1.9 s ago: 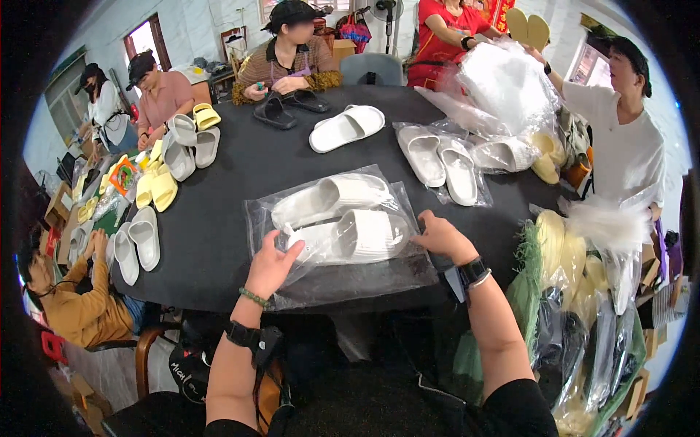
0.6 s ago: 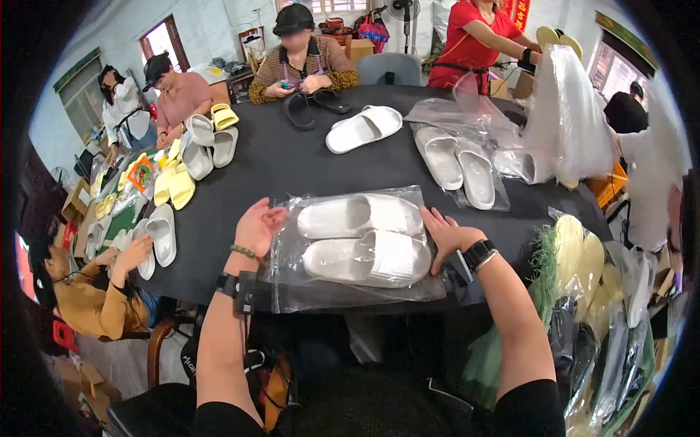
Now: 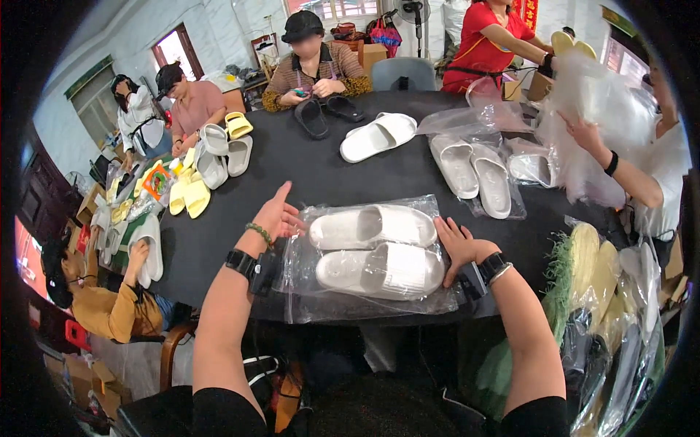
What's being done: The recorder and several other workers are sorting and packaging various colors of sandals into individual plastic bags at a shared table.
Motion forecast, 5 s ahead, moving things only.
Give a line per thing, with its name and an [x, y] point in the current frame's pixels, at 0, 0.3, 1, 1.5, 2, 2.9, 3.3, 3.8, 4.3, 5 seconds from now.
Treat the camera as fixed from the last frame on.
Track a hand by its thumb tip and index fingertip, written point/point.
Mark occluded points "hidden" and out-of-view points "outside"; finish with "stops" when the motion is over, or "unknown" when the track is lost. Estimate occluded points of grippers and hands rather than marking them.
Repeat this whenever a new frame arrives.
white sandal pair: [377, 250] [377, 250] [377, 250] [377, 250] [377, 250] [374, 252] [254, 261] [293, 229] [382, 252] [358, 257]
left hand: [293, 185]/[299, 216] [325, 215]/[308, 232] [329, 213]/[325, 227] [328, 213]/[319, 226] [291, 201]/[303, 208] [364, 257]/[372, 239] [244, 256]/[245, 246] [296, 214]/[277, 214] [392, 246]/[375, 227] [378, 248]/[365, 236]
right hand: [448, 289]/[436, 220] [447, 290]/[436, 220] [454, 286]/[443, 216] [459, 287]/[448, 218] [449, 290]/[439, 223] [444, 292]/[434, 223] [444, 289]/[434, 222] [416, 282]/[436, 236] unknown

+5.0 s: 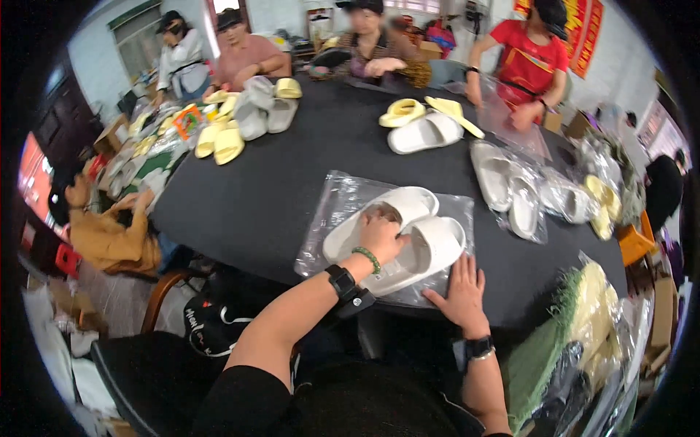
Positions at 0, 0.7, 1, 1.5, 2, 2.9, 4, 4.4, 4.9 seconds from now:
white sandal pair: [397, 238] [207, 148] [199, 173] stops
clear plastic bag: hidden hidden hidden [563, 401] [563, 401] [645, 309] [540, 315] [567, 254] [405, 203]
white sandal pair: hidden hidden hidden [648, 343] [648, 343] [673, 219] [517, 192] stops
clear plastic bag: hidden hidden hidden [647, 336] [647, 336] [668, 222] [531, 208] stops
black sandal: hidden hidden hidden [565, 429] [565, 429] [593, 403] [583, 384] stops
black sandal: hidden hidden hidden [562, 376] [562, 376] [590, 348] [556, 349] stops
left hand: [408, 237]/[397, 223] [229, 149]/[212, 143] [356, 244]/[347, 208] [389, 278]/[393, 246] [384, 274]/[388, 243] [389, 280]/[392, 247] [391, 281]/[393, 249] [404, 280]/[408, 246] [358, 219]/[364, 212]
right hand: [427, 292]/[462, 257] [431, 296]/[468, 261] [424, 292]/[460, 258] [516, 259]/[544, 229] [596, 379]/[640, 344] [681, 270]/[684, 253] [543, 299]/[566, 261] [599, 194]/[595, 188] [487, 194]/[480, 198]

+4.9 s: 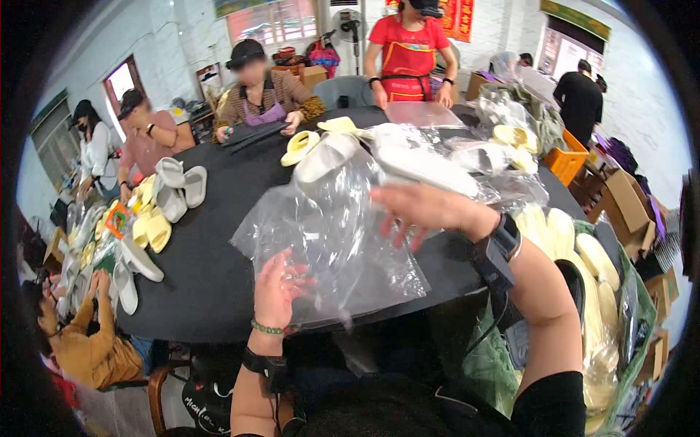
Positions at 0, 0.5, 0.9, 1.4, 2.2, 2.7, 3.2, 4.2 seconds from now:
clear plastic bag: [317, 229] [330, 262] [326, 261] [318, 251] [325, 259] [331, 265] stops
left hand: [282, 260]/[287, 252] [261, 276]/[255, 279] [291, 294]/[290, 286] [241, 243]/[227, 226] [263, 292]/[232, 259] [269, 307]/[242, 274] [315, 293]/[305, 261] [357, 308]/[347, 279]
right hand: [374, 191]/[376, 197] [398, 231]/[405, 210] [407, 245]/[415, 221] [404, 258]/[406, 248] [393, 271]/[392, 224] [397, 296]/[369, 236] [389, 313]/[367, 256] [445, 190]/[422, 167]

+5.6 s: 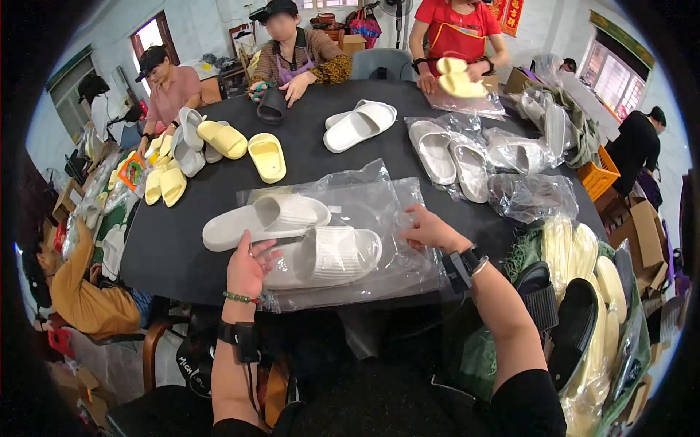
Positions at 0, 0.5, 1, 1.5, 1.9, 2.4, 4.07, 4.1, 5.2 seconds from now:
white sandal pair: [297, 238] [311, 239] [318, 240] [310, 232] [318, 234] [315, 237] [324, 247] [324, 247] [257, 193]
clear plastic bag: [341, 227] [347, 230] [356, 235] [345, 225] [346, 226] [346, 225] [349, 241] stops
left hand: [245, 232]/[261, 236] [253, 228]/[270, 235] [265, 227]/[278, 236] [260, 224]/[275, 232] [262, 228]/[257, 237] [416, 270]/[412, 261] [287, 251]/[286, 226] [296, 251]/[296, 223] [260, 192]/[251, 171]
right hand: [404, 235]/[407, 217] [415, 252]/[416, 223] [410, 221]/[423, 193] [414, 185]/[417, 167] [417, 201]/[409, 185] [421, 222]/[411, 185] [421, 283]/[400, 218] [421, 284]/[401, 218] [407, 277]/[410, 212]

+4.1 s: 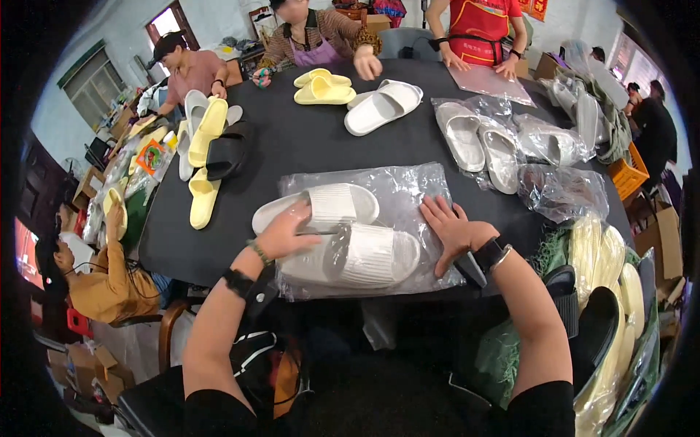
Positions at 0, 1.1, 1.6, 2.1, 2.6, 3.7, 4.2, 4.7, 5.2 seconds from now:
white sandal pair: [339, 236] [263, 181] [369, 224] [367, 225] [337, 222] [168, 207] stops
black sandal: [592, 336] [592, 336] [592, 336] [592, 336] [592, 336] [592, 336] [592, 336] [615, 311] [541, 196]
black sandal: [561, 302] [561, 302] [561, 302] [561, 302] [561, 302] [561, 302] [561, 302] [551, 328] [411, 210]
left hand: [313, 237]/[314, 207] [272, 177]/[263, 155] [374, 220]/[363, 198] [379, 225]/[367, 204] [351, 215]/[337, 214] [343, 277]/[336, 228] [376, 289]/[377, 246] [387, 287]/[379, 237] [403, 299]/[418, 267]
right hand: [442, 278]/[425, 207] [427, 270]/[435, 201] unknown

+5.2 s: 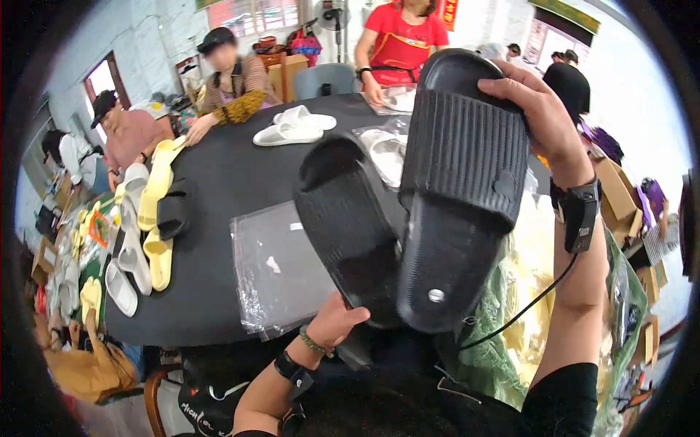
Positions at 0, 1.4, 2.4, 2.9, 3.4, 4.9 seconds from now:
black sandal: [459, 186] [200, 168] stops
black sandal: [350, 229] [179, 189] [196, 181] stops
black sandals in clear bag: [486, 179] [486, 179] [486, 179] [479, 153] [374, 112] [301, 252]
left hand: [365, 308]/[370, 279] [219, 186]/[207, 187] [312, 288]/[300, 261] [315, 289]/[302, 261] [270, 256]/[275, 239] [255, 279]/[247, 267]
right hand: [488, 85]/[467, 79] [361, 269]/[354, 249] [421, 203]/[420, 175] [510, 156]/[508, 152] [444, 101]/[436, 93] [390, 252]/[387, 213]

